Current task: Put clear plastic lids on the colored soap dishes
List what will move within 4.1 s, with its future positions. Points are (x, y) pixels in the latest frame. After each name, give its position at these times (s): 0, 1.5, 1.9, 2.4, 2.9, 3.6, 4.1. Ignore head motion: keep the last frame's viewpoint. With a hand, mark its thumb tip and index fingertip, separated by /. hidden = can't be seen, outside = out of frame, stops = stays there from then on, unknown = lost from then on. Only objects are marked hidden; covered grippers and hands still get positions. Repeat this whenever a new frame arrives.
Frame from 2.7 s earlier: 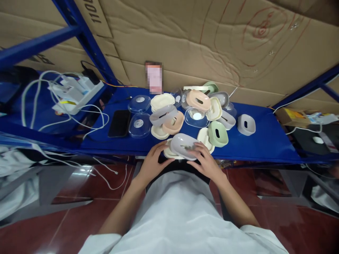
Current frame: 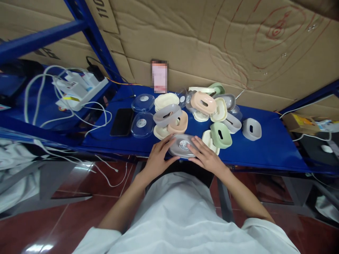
lavender soap dish: (183, 147) (191, 143) (227, 127) (274, 140) stops
clear plastic lid: (183, 145) (189, 143) (226, 125) (274, 138) stops
green soap dish: (221, 135) (221, 135) (221, 135) (221, 135) (219, 136) (190, 144) (189, 145)
cream soap dish base: (210, 142) (210, 142) (210, 142) (212, 141) (192, 142) (191, 153) hidden
left hand: (179, 156)/(176, 138) (180, 154)/(179, 141) (186, 155)/(186, 141) (204, 163)/(208, 153) (184, 157)/(181, 155) (181, 155)/(187, 148) (146, 138)/(138, 128)
right hand: (191, 159)/(187, 145) (193, 157)/(189, 142) (223, 143)/(233, 129) (261, 141)/(279, 141) (215, 148)/(214, 141) (200, 159)/(195, 150) (197, 158)/(194, 151)

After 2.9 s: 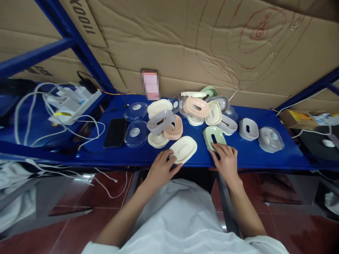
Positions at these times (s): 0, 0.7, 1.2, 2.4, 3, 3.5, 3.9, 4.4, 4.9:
green soap dish: (214, 138) (185, 150) (184, 150) (186, 150) (186, 150) (186, 150) (187, 151) (259, 109) (257, 110)
cream soap dish base: (183, 150) (184, 160) hidden hidden hidden hidden hidden hidden hidden
clear plastic lid: (136, 133) (136, 133) (136, 134) (186, 147) (186, 148) (186, 148) (187, 149) (260, 106) (257, 108)
left hand: (180, 163)/(177, 161) (176, 162)/(182, 154) (140, 146)/(132, 137) (178, 159)/(180, 148) (181, 162)/(183, 149) (179, 162)/(183, 151) (179, 161)/(182, 150) (180, 156)/(183, 145) (177, 154)/(180, 145)
right hand: (211, 151)/(210, 144) (196, 164)/(190, 156) (194, 163)/(190, 156) (195, 162)/(202, 143) (195, 161)/(196, 145) (196, 161)/(192, 148) (192, 163)/(192, 143) (254, 116)/(268, 107) unknown

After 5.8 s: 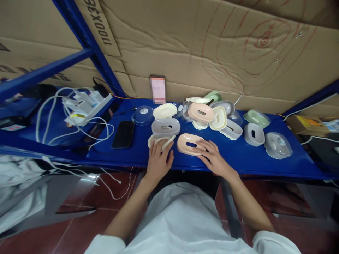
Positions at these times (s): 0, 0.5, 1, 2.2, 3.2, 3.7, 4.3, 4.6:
peach soap dish: (191, 145) (189, 149) (185, 147) (195, 146) (192, 149) (192, 150) (191, 150) (230, 137)
cream soap dish base: (219, 118) (218, 117) (229, 142) (195, 155) hidden hidden hidden hidden
clear plastic lid: hidden hidden (204, 124) (204, 124) (207, 124) (192, 147) (191, 148) (231, 135)
left hand: (172, 152)/(175, 142) (179, 159)/(180, 154) (179, 158)/(181, 154) (186, 155)/(191, 151) (185, 159)/(185, 155) (185, 159)/(188, 146) (183, 158)/(185, 147) (182, 158)/(185, 146)
right hand: (200, 156)/(193, 149) (218, 129)/(217, 123) (240, 145)/(242, 142) (203, 159)/(199, 148) (223, 125)/(220, 128) (208, 149)/(209, 138) (198, 162)/(198, 145) (229, 152)/(240, 138)

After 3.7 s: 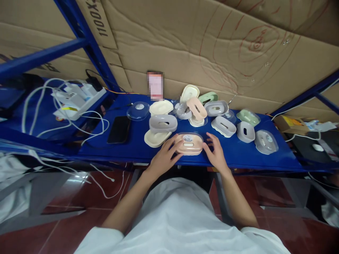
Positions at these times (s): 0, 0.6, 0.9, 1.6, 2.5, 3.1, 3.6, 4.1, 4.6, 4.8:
peach soap dish: (189, 145) (188, 145) (224, 133) (244, 146) stops
clear plastic lid: (189, 142) (188, 142) (225, 131) (245, 144) stops
lavender soap dish: (224, 126) (224, 126) (224, 126) (224, 126) (214, 132) (186, 143) stops
cream soap dish base: (155, 139) (155, 139) (155, 139) (155, 138) (189, 147) (182, 154) hidden hidden hidden hidden
clear plastic lid: (138, 111) (138, 111) (138, 111) (138, 111) (138, 111) (138, 111) (138, 111) (140, 109) (186, 141) (187, 142)
cream soap dish base: hidden hidden hidden (221, 131) (209, 141) (213, 138) stops
left hand: (181, 154)/(185, 141) (179, 153)/(182, 142) (179, 153)/(182, 141) (164, 148)/(164, 141) (179, 157)/(183, 155) (179, 157)/(183, 148) (170, 146)/(172, 141) (147, 116)/(137, 107) (177, 153)/(178, 141) (182, 154)/(187, 142)
right hand: (204, 144)/(205, 135) (194, 156)/(194, 140) (223, 147)/(233, 134) (230, 144)/(237, 133) (213, 138)/(214, 132) (188, 157)/(182, 150) (188, 158)/(182, 152) (188, 157)/(183, 151) (191, 155)/(201, 135) (191, 155)/(193, 138)

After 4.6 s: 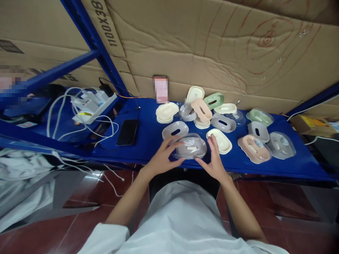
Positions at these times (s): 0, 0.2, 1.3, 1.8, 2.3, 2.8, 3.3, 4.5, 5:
lavender soap dish: (191, 149) (191, 148) (196, 148) (227, 145) (262, 142) (293, 139) stops
clear plastic lid: (191, 145) (192, 145) (196, 145) (228, 143) (262, 140) (294, 137) stops
lavender soap dish: (175, 131) (175, 131) (175, 131) (174, 131) (175, 131) (183, 145) (183, 143) (193, 136) (181, 144)
cream soap dish base: (167, 111) (167, 111) (167, 111) (167, 111) (167, 111) (167, 111) (167, 111) (164, 127) (179, 155)
peach soap dish: (202, 110) (202, 110) (202, 110) (202, 110) (202, 110) (202, 110) (203, 109) (217, 116) (217, 116)
left hand: (182, 156)/(183, 143) (187, 157)/(192, 145) (186, 158)/(189, 144) (180, 149)/(180, 137) (179, 149)/(180, 139) (180, 154)/(180, 151) (179, 153)/(180, 146) (158, 139)/(158, 135) (174, 159)/(179, 149)
right hand: (197, 158)/(206, 138) (196, 158)/(199, 140) (201, 158)/(203, 140) unknown

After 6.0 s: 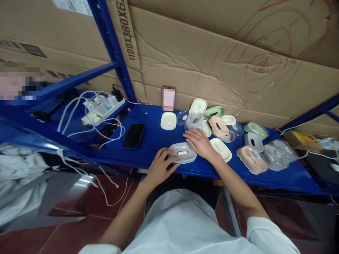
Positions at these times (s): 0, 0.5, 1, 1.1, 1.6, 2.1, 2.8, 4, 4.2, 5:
lavender soap dish: (182, 152) (182, 154) (183, 154) (182, 154) (185, 154) (159, 152) (160, 126) stops
clear plastic lid: (183, 118) (187, 126) (183, 151) (183, 151) (185, 151) (159, 149) (160, 124) stops
peach soap dish: (218, 126) (218, 126) (218, 126) (218, 126) (218, 126) (218, 126) (218, 126) (215, 131) (187, 145) (183, 151)
cream soap dish base: (168, 121) (168, 121) (168, 121) (168, 121) (168, 121) (167, 120) (182, 140) (182, 154) (181, 158) hidden
left hand: (177, 163)/(179, 159) (177, 164)/(177, 158) (177, 163)/(178, 150) (178, 163)/(178, 150) (179, 162)/(180, 150) (159, 162)/(154, 152) (175, 152)/(184, 147) (178, 162)/(180, 154) (177, 161)/(177, 145) (176, 160)/(180, 155)
right hand: (187, 141)/(181, 136) (196, 128)/(193, 127) (194, 155)/(190, 144) (189, 162)/(186, 148) (191, 163)/(188, 149) (172, 136)/(168, 127) (203, 136)/(202, 132) (216, 139)/(214, 135) (199, 156)/(193, 150) (190, 127)/(191, 121)

